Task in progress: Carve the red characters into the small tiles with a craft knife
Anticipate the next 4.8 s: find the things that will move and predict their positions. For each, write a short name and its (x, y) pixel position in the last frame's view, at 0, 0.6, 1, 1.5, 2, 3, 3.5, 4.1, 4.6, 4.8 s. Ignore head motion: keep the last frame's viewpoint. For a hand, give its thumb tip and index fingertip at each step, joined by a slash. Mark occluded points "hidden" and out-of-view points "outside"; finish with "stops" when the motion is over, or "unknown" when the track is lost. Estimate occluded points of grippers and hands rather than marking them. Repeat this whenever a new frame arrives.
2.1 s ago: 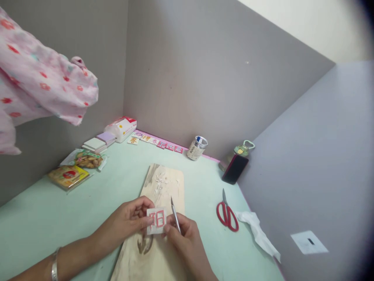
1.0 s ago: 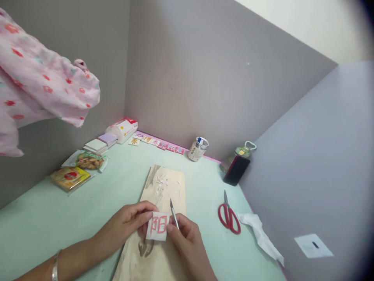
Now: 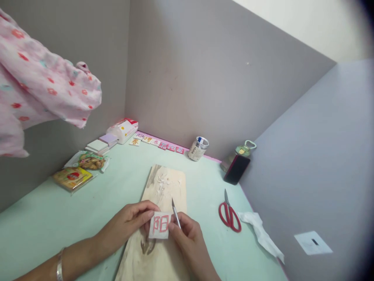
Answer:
small white tile with red 阳 character: (160, 225) (161, 226) (160, 226) (153, 218) (156, 229) (155, 225) stops
silver craft knife: (176, 215) (176, 215) (176, 216) (183, 208) (178, 210) (174, 234) (172, 236) stops
left hand: (157, 211)/(160, 217) (157, 214)/(159, 219) (155, 212)/(157, 212) (152, 205)/(153, 207) (157, 218)/(156, 219) (146, 231)/(157, 211) (147, 231)/(157, 212) (149, 230)/(159, 214) stops
right hand: (167, 222)/(167, 229) (168, 222)/(169, 228) (166, 224)/(168, 228) (185, 209)/(175, 211) (180, 214)/(173, 206) (183, 234)/(174, 234) (183, 236)/(175, 239) (180, 238)/(175, 243) (180, 235)/(176, 242) (182, 236)/(177, 243)

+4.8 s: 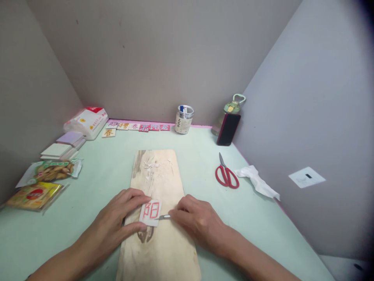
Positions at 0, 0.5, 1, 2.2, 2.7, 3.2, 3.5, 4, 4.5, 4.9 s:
silver craft knife: (167, 217) (165, 216) (164, 215) (165, 219) (165, 221) (167, 218) (166, 221) (164, 225) (168, 216) (168, 221)
right hand: (179, 213)/(177, 221) (178, 213)/(173, 220) (176, 211)/(171, 216) (176, 215)/(178, 225) (179, 218)/(174, 223) (179, 214)/(174, 218) (178, 216)/(176, 225) (176, 220)/(171, 225) (180, 213)/(177, 221) (179, 219)/(182, 229)

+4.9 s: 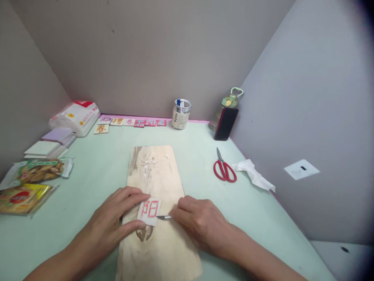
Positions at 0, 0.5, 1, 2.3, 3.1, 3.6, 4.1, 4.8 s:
silver craft knife: (168, 218) (166, 217) (167, 220) (174, 200) (167, 204) (167, 204) (164, 203) (162, 200)
left hand: (144, 218)/(148, 197) (141, 220)/(148, 199) (141, 220)/(148, 200) (140, 218)/(147, 199) (147, 223)/(156, 206) stops
right hand: (179, 215)/(181, 225) (178, 215)/(177, 220) (179, 216)/(175, 220) (186, 204)/(181, 207) (180, 215)/(171, 212) (182, 214)/(174, 215) (180, 213)/(171, 214) (175, 211)/(168, 210)

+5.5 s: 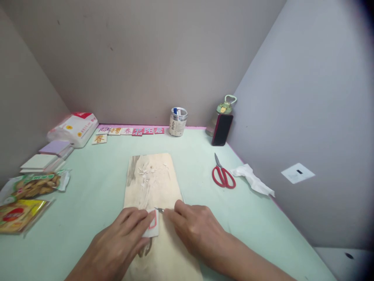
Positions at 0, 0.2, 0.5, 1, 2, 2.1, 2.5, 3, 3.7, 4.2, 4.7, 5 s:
small white tile with red 阳 character: (150, 222) (149, 223) (149, 223) (149, 223) (148, 221) (148, 221) (147, 220) (144, 215) stops
silver craft knife: (162, 210) (161, 210) (162, 208) (169, 203) (156, 209) (155, 210) (179, 188) (165, 223) (165, 222) (165, 222) (165, 218) (165, 216)
left hand: (146, 233)/(156, 218) (146, 233)/(156, 217) (146, 233)/(156, 216) (142, 235)/(155, 218) (144, 230)/(154, 218) (144, 231)/(153, 218) (141, 230)/(151, 222) (143, 226)/(145, 208) (145, 226)/(145, 208) (144, 225)/(144, 207) stops
right hand: (179, 219)/(171, 222) (179, 219)/(171, 222) (178, 217)/(171, 220) (169, 214)/(166, 211) (165, 214)/(165, 219) (166, 214)/(165, 217) (180, 194)/(180, 197) (180, 230)/(167, 224) (181, 230)/(169, 226) (182, 232)/(170, 225) (179, 230)/(173, 227) (178, 227)/(173, 228)

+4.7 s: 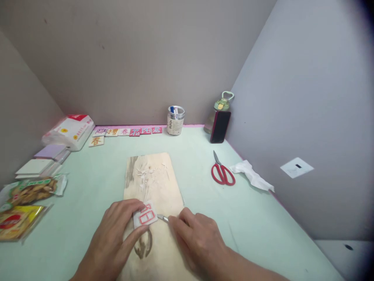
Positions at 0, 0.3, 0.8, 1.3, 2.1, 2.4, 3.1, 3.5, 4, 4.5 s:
silver craft knife: (165, 219) (165, 217) (164, 214) (164, 215) (164, 213) (163, 212) (163, 216) (161, 213) (167, 216) (178, 209)
right hand: (180, 230)/(173, 227) (178, 227)/(173, 228) (179, 225)/(173, 227) (178, 222)/(171, 220) (181, 222)/(173, 225) (180, 220)/(169, 220) (179, 223)/(172, 223) (179, 222)/(171, 224) (179, 225)/(174, 227) (172, 223)/(172, 222)

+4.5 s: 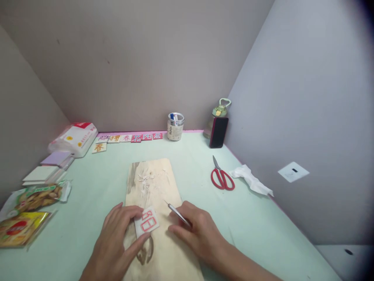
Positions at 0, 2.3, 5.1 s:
small white tile with red 阳 character: (147, 222) hidden (152, 233)
silver craft knife: (178, 215) (160, 171) (175, 184)
right hand: (173, 228)/(173, 227) (159, 184)/(160, 169) (178, 190)/(172, 186)

